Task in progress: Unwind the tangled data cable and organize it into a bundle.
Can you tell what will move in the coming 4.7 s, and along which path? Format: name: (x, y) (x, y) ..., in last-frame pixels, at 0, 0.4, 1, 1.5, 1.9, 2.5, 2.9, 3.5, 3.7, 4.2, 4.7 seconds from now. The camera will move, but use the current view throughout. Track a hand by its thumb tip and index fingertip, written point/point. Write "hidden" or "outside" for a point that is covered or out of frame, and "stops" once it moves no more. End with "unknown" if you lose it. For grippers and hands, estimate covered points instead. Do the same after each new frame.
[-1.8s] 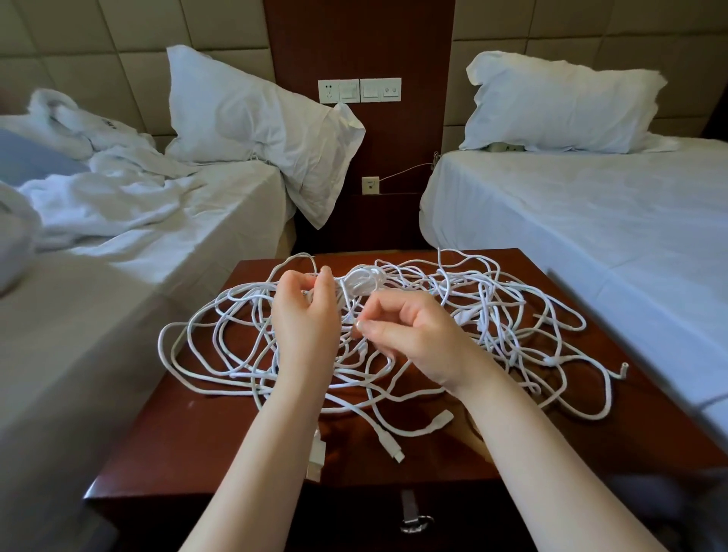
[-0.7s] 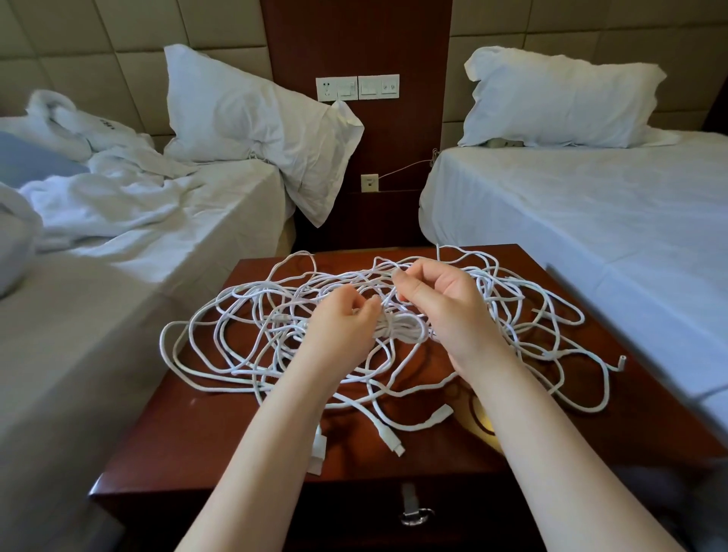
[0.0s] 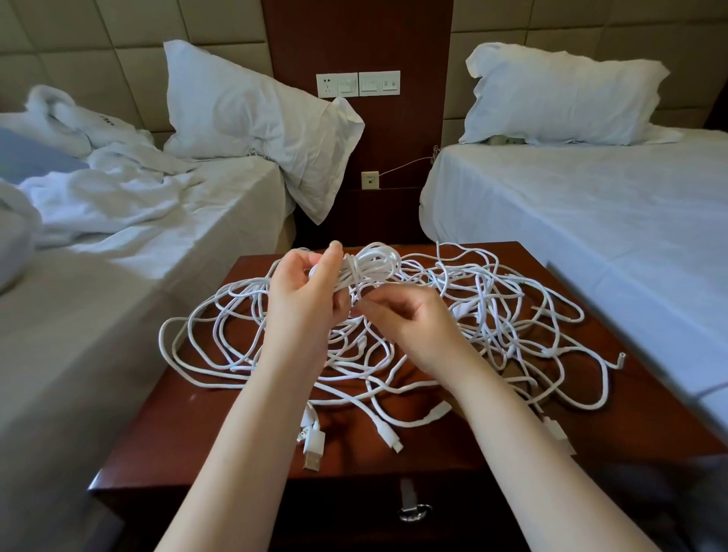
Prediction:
bundled white data cable: (356, 267) (393, 301) (374, 314) (323, 267) (372, 301) (349, 289) (349, 268) (381, 269) (380, 273) (363, 283) (368, 313)
left hand: (332, 243)/(326, 270) (383, 268)/(366, 294) (362, 283)/(355, 304) (302, 245)/(301, 271) (364, 268)/(347, 293) (324, 264)/(323, 285) (320, 247)/(334, 272) (367, 261)/(371, 259) (369, 268)/(382, 278) (350, 261)/(351, 284) (363, 286)/(354, 301)
right hand: (354, 301)/(349, 309) (379, 302)/(382, 310) (384, 276)/(381, 290) (340, 321)/(342, 338) (380, 280)/(378, 304) (366, 283)/(372, 304) (357, 280)/(357, 294) (388, 270)/(397, 287) (390, 267)/(394, 287) (375, 281)/(377, 285) (382, 286)/(381, 297)

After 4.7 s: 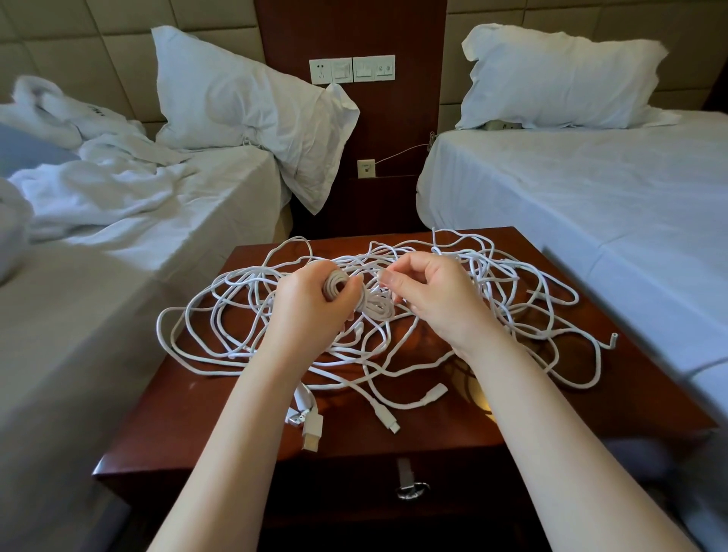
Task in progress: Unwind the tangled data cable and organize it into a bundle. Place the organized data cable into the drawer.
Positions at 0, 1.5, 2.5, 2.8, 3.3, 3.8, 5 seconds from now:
bundled white data cable: (364, 298) (349, 274) (337, 294) (308, 350) (300, 470) (318, 473) outside
wooden drawer with ring pull: (406, 487) (406, 487) (406, 487) (406, 487) (406, 487) (404, 481) outside
left hand: (359, 272)/(351, 288) (333, 248)/(333, 275) (319, 264)/(325, 292) (288, 331)/(306, 349) (275, 441)/(296, 465) (293, 445)/(310, 466) (276, 536)/outside
right hand: (377, 272)/(377, 282) (380, 280)/(370, 242) (395, 293)/(377, 246) (410, 361)/(405, 357) (391, 500)/(410, 461) (397, 464)/(427, 495) outside

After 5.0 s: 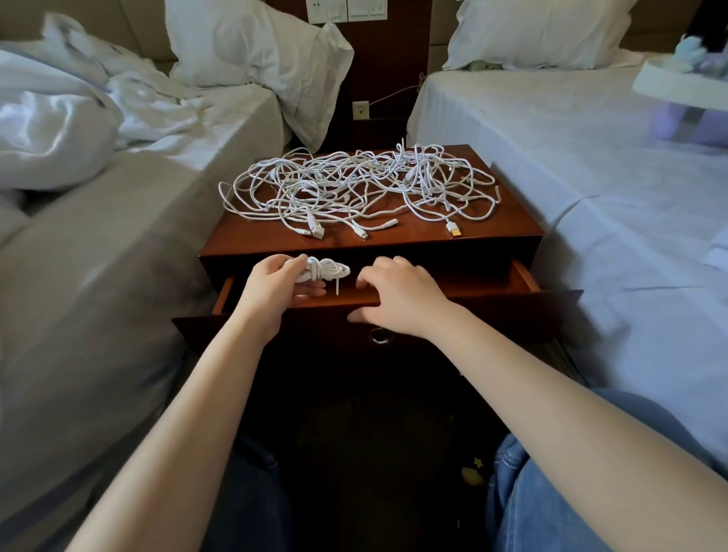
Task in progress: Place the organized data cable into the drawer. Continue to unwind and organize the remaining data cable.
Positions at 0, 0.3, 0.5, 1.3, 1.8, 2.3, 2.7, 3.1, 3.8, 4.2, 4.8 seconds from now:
bundled white data cable: (316, 270) (295, 284) (299, 274) (310, 292) (296, 296) (260, 365) (223, 405) (247, 407) (247, 407) hidden hidden
wooden drawer with ring pull: (379, 307) (383, 331) (386, 336) (393, 365) (374, 345) stops
left hand: (302, 255)/(311, 268) (279, 273)/(291, 283) (282, 264)/(296, 274) (294, 281)/(306, 290) (285, 280)/(289, 289) (245, 293)/(248, 296) (249, 299)/(254, 302) (247, 295)/(253, 298) (321, 173)/(327, 177) (300, 164)/(308, 167) (298, 184)/(293, 180)
right hand: (345, 314)/(358, 288) (315, 356)/(330, 342) (306, 355)/(336, 353) (302, 373)/(335, 395) (301, 306)/(297, 275) (258, 372)/(263, 361) (223, 399)/(239, 404) (243, 383)/(237, 384) (335, 205)/(330, 205) (356, 181)/(350, 179) (325, 193)/(326, 190)

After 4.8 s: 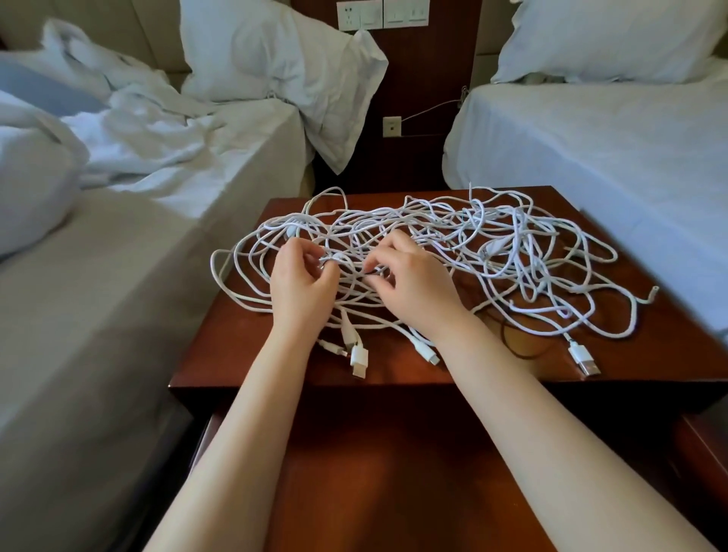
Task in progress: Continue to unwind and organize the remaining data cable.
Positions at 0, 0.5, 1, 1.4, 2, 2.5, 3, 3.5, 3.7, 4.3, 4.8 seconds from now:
long loose white data cable: (347, 264) (340, 239) (340, 241) (364, 272) (383, 278) (452, 275) (386, 259) (356, 258) (404, 264) (439, 223) (477, 256)
left hand: (327, 259)/(320, 254) (322, 207)/(329, 230) (341, 231)/(345, 263) (292, 227)/(301, 241) (324, 233)/(350, 250) (427, 314)/(415, 301) (368, 274)/(377, 306) (325, 240)/(344, 259) (379, 222)/(419, 248) (404, 279)/(412, 274) (497, 336)/(489, 306)
right hand: (366, 272)/(367, 266) (373, 273)/(377, 279) (350, 267)/(353, 267) (428, 299)/(427, 314) (420, 294)/(432, 309) (458, 240)/(445, 271) (432, 278)/(420, 266) (459, 283)/(460, 283) (435, 281)/(441, 301) (457, 226)/(434, 256) (519, 178)/(457, 216)

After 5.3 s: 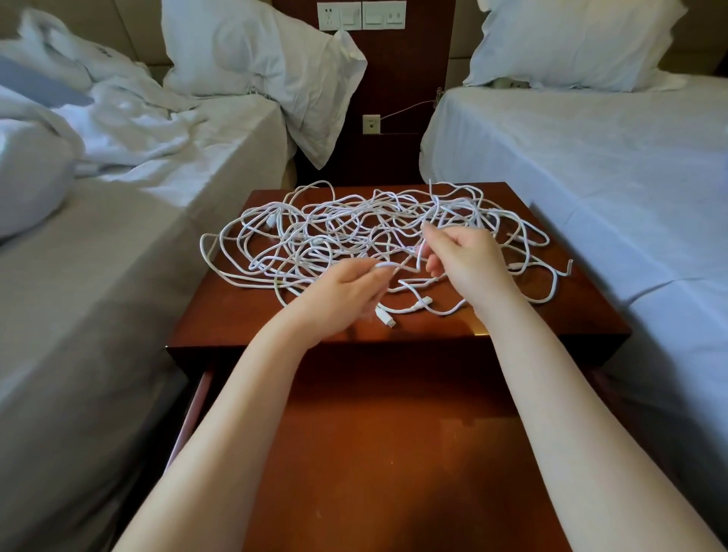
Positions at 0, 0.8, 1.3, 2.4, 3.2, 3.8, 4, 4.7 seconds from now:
long loose white data cable: (407, 262) (390, 252) (389, 280) (344, 244) (405, 238) (400, 257) (368, 251) (345, 254)
left hand: (392, 265)/(376, 297) (388, 236)/(385, 285) (371, 316)/(390, 330) (275, 215)/(299, 231) (405, 260)/(408, 299) (411, 276)/(413, 309) (378, 218)/(396, 245) (319, 231)/(331, 258)
right hand: (424, 222)/(419, 258) (397, 249)/(397, 256) (398, 253)/(393, 250) (383, 254)/(385, 272) (424, 209)/(413, 207) (403, 218)/(393, 224) (367, 268)/(384, 296) (388, 235)/(388, 245)

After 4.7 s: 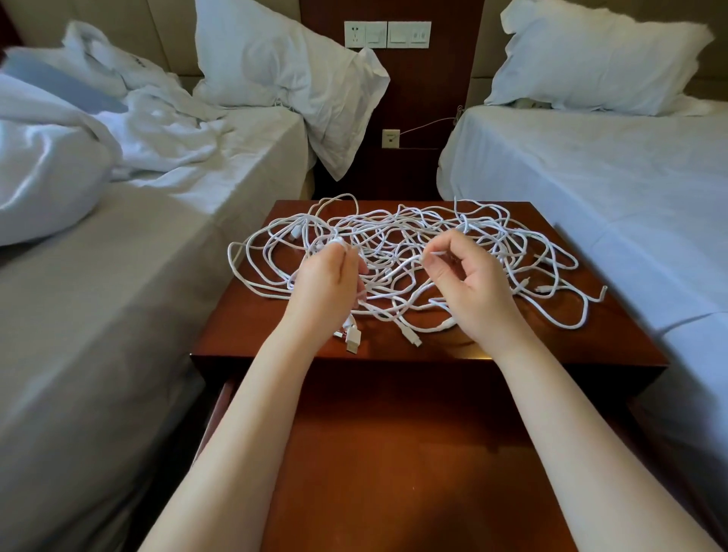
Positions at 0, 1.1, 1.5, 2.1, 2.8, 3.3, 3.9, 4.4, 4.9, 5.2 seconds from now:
long loose white data cable: (375, 271) (322, 250) (357, 263) (417, 259) (348, 253) (370, 227) (401, 266) (286, 214) (346, 250) (389, 258)
left hand: (349, 246)/(360, 274) (291, 204)/(302, 211) (317, 231)/(337, 249) (437, 275)/(418, 312) (338, 218)/(358, 230) (366, 228)/(370, 254) (399, 241)/(398, 264) (274, 190)/(276, 188) (328, 238)/(333, 262) (395, 249)/(395, 278)
right hand: (420, 254)/(421, 264) (364, 296)/(354, 303) (405, 269)/(403, 287) (438, 231)/(424, 231) (367, 300)/(374, 313) (397, 225)/(401, 245) (397, 236)/(387, 257) (367, 275)/(390, 304) (384, 247)/(380, 259) (403, 227)/(400, 235)

